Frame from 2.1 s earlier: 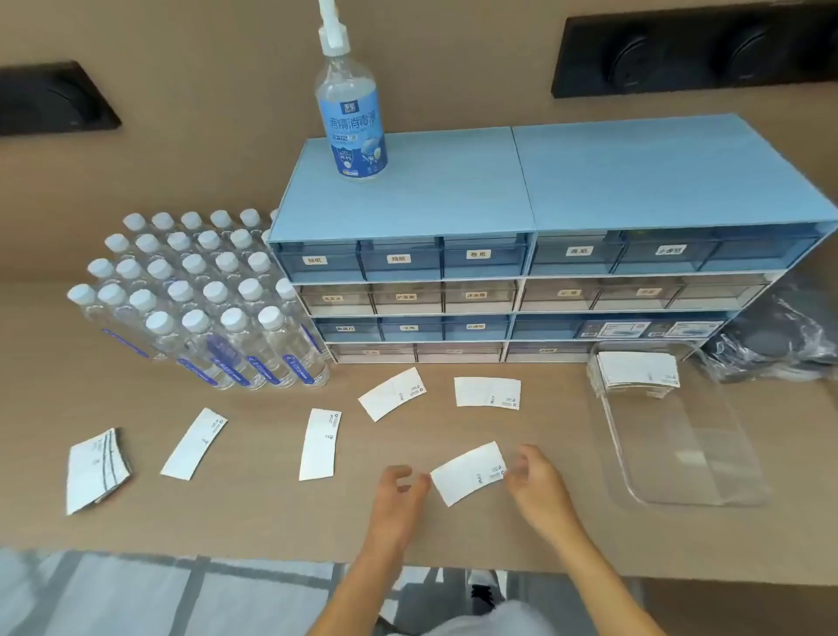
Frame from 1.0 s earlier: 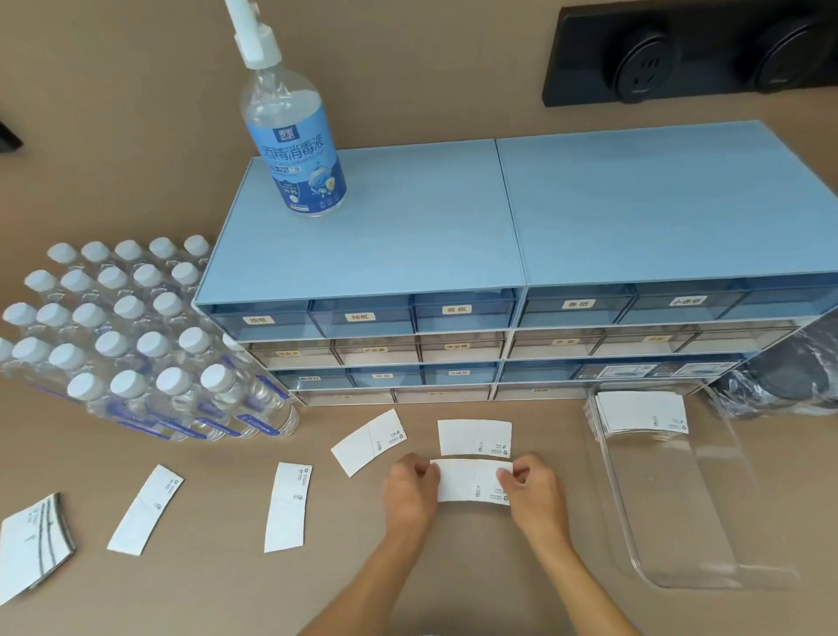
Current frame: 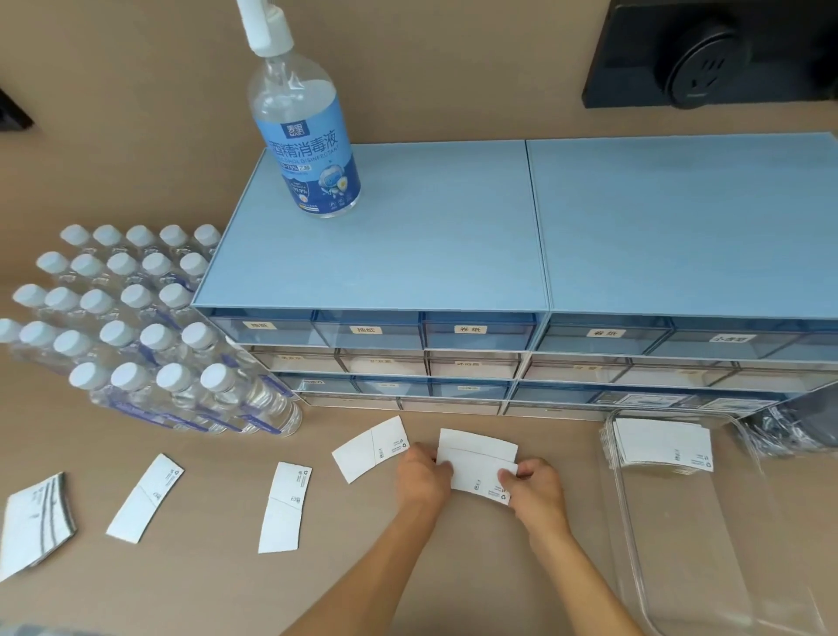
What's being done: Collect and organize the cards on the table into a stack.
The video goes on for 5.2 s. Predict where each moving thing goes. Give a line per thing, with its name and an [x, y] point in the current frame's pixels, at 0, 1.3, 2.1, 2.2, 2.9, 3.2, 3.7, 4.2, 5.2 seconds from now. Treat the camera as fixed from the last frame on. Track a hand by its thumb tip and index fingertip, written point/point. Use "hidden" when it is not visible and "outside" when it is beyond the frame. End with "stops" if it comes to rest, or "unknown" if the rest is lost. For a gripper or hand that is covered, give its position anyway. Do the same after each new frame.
white curved card: [477, 475] [362, 451] [327, 518] [313, 522] [288, 512] [282, 509] [287, 518] [293, 550] [124, 510]
white curved card: [478, 445] [356, 427] [316, 490] [299, 493] hidden hidden hidden hidden hidden
left hand: [444, 465]/[438, 459] [328, 465]/[333, 468] [298, 550]/[289, 553] [284, 566]/[278, 568] [285, 555]/[271, 563] [278, 550]/[260, 567] [258, 561]/[253, 563] [265, 593]/[257, 593] [100, 542]/[82, 562]
right hand: [502, 474]/[508, 480] [387, 432]/[380, 432] [349, 495]/[349, 496] [335, 494]/[332, 495] [302, 474]/[302, 471] [299, 473]/[295, 466] [309, 484]/[302, 489] [317, 514]/[309, 514] [148, 480]/[141, 481]

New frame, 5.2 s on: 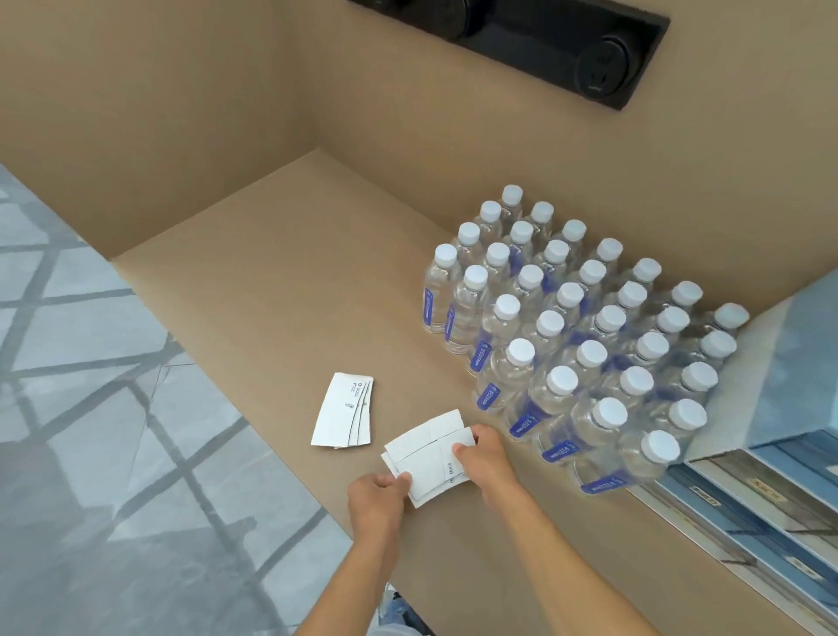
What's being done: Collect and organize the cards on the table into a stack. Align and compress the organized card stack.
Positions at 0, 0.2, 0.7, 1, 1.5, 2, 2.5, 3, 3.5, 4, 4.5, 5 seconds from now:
white curved card: [437, 466] [431, 455] [434, 459] [476, 480] [588, 588] outside outside outside outside outside outside outside
left hand: [404, 476]/[397, 490] [402, 470]/[393, 482] [401, 466]/[395, 475] [439, 482]/[432, 490] [555, 588]/[547, 568] outside outside outside outside outside outside outside
right hand: [461, 450]/[452, 445] [458, 440]/[450, 435] [460, 445]/[459, 442] [504, 469]/[502, 454] [623, 596]/[620, 596] outside outside outside outside outside outside outside

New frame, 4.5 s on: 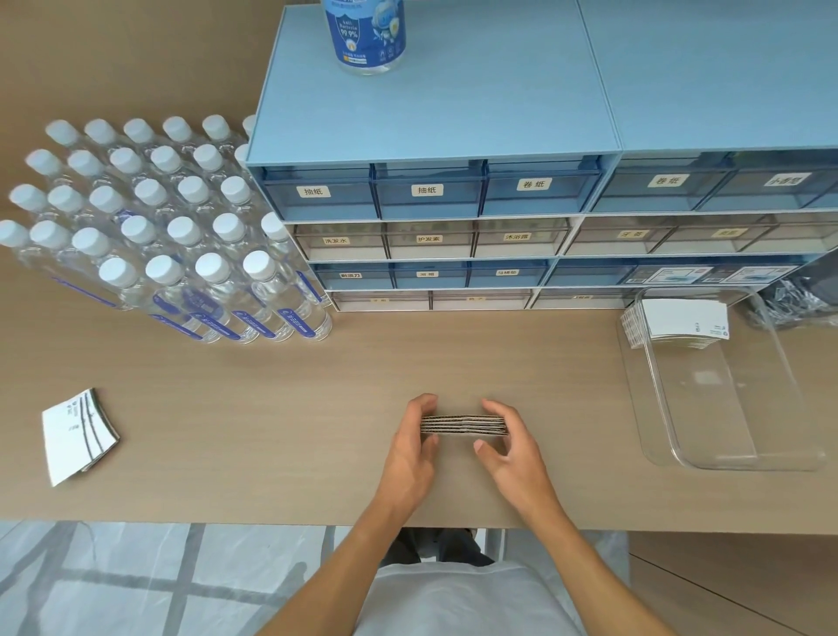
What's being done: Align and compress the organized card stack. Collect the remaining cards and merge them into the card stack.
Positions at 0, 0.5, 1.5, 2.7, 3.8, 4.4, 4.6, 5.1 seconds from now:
white curved card: [463, 429] [460, 429] [460, 428] [457, 427] [458, 406] [346, 399] [269, 411] [98, 445]
left hand: [429, 441]/[435, 403] [452, 436]/[446, 406] [437, 412]/[444, 424] [452, 433]/[443, 418] [443, 411]/[423, 411] [331, 405]/[317, 409] [255, 422]/[243, 430] [87, 465]/[87, 482]
right hand: [477, 444]/[480, 403] [481, 417]/[469, 419] [485, 411]/[468, 420] [468, 421]/[468, 423] [474, 406]/[479, 398] [364, 396]/[373, 379] [288, 406]/[294, 389] [110, 426]/[114, 409]

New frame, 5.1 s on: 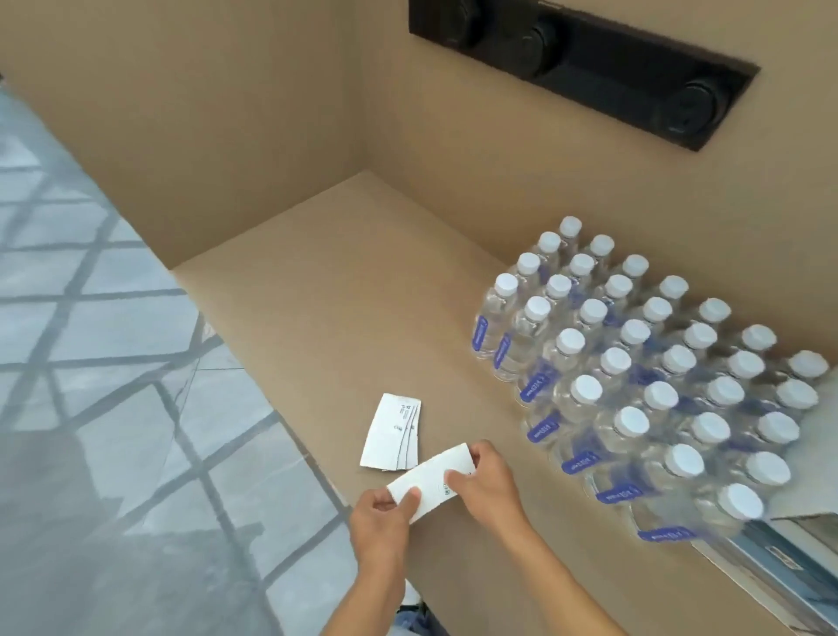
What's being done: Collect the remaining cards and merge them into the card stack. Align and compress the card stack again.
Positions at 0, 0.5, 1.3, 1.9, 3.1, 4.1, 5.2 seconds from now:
white curved card: [431, 481] [384, 436] [384, 431] [450, 466] outside outside outside
small stack of white cards: [392, 433] [392, 433] [405, 450] [464, 497] outside outside outside
left hand: [415, 492]/[403, 504] [381, 461]/[370, 480] [383, 452]/[382, 459] [441, 478]/[443, 487] outside outside outside
right hand: [452, 477]/[457, 460] [390, 416]/[398, 400] [385, 417]/[405, 404] [463, 451]/[469, 452] outside outside outside

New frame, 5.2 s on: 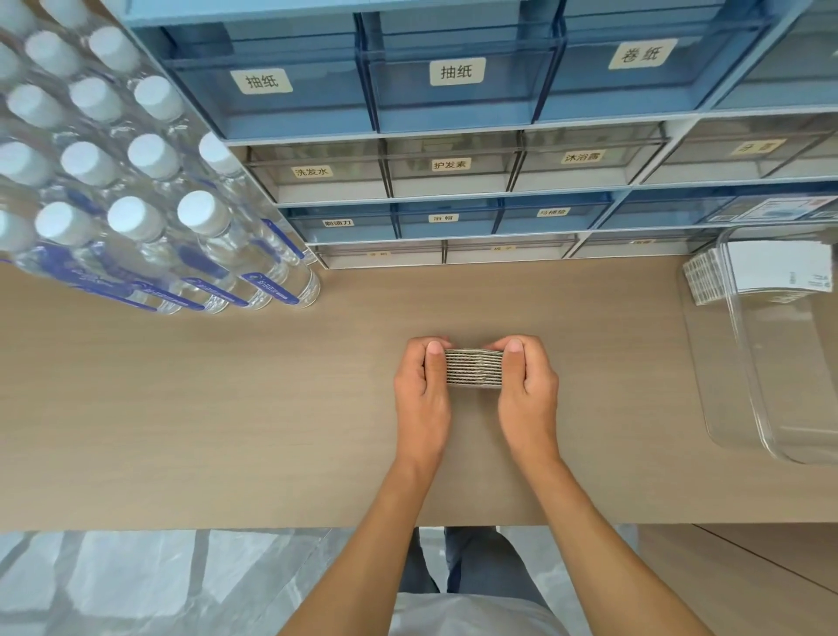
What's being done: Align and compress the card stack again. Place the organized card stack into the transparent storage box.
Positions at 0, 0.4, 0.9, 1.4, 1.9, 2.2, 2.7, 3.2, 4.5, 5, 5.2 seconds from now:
white curved card: [473, 376] [472, 378] [466, 377] [477, 375] [493, 324] [498, 292] [674, 331] outside [808, 324] [797, 312] [795, 316]
left hand: [431, 343]/[453, 350] [430, 345]/[453, 356] [478, 383]/[464, 351] [467, 379]/[465, 351] [485, 331]/[433, 282] [493, 307]/[478, 292] [664, 343]/[650, 320] outside [806, 327]/[775, 337] [798, 319]/[783, 328] [797, 321]/[784, 329]
right hand: [516, 343]/[493, 351] [512, 339]/[490, 352] [510, 340]/[490, 352] [487, 390]/[485, 355] [512, 327]/[513, 298] [522, 294]/[522, 274] [709, 343]/[691, 322] outside outside/[823, 335] [809, 320]/[810, 324] [806, 322]/[806, 330]

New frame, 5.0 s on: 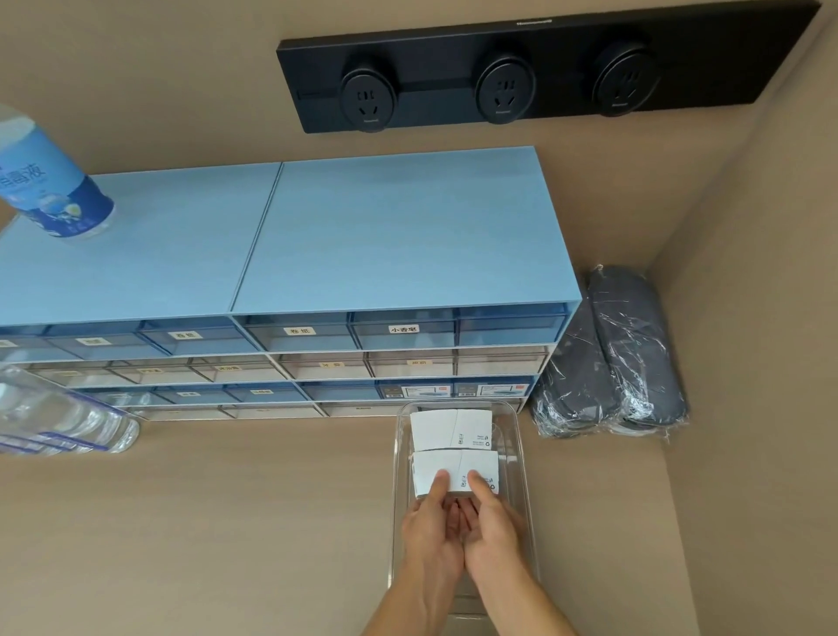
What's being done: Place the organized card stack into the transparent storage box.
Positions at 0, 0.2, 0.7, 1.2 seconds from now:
left hand: [452, 477]/[456, 483] [451, 478]/[453, 485] [451, 476]/[448, 497] [447, 480]/[457, 510]
right hand: [459, 478]/[463, 481] [459, 479]/[464, 486] [456, 479]/[450, 490] [462, 483]/[453, 504]

